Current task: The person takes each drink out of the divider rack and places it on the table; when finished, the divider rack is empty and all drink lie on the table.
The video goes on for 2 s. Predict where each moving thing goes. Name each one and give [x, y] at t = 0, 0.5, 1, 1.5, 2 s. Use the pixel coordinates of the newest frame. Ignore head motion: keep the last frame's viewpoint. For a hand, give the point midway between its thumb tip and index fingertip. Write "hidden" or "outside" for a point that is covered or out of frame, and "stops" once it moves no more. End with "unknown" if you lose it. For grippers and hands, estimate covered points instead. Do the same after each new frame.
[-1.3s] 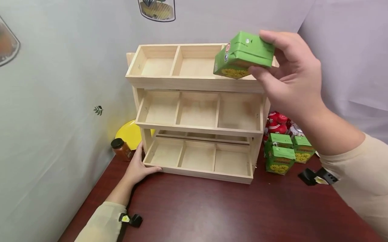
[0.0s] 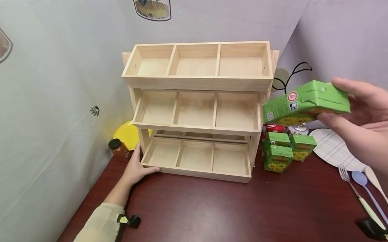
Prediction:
green drink carton: [305, 104] [318, 129] [327, 141] [313, 160] [306, 161]
right hand: [331, 101] [341, 124] [346, 138] [324, 156] [314, 157]

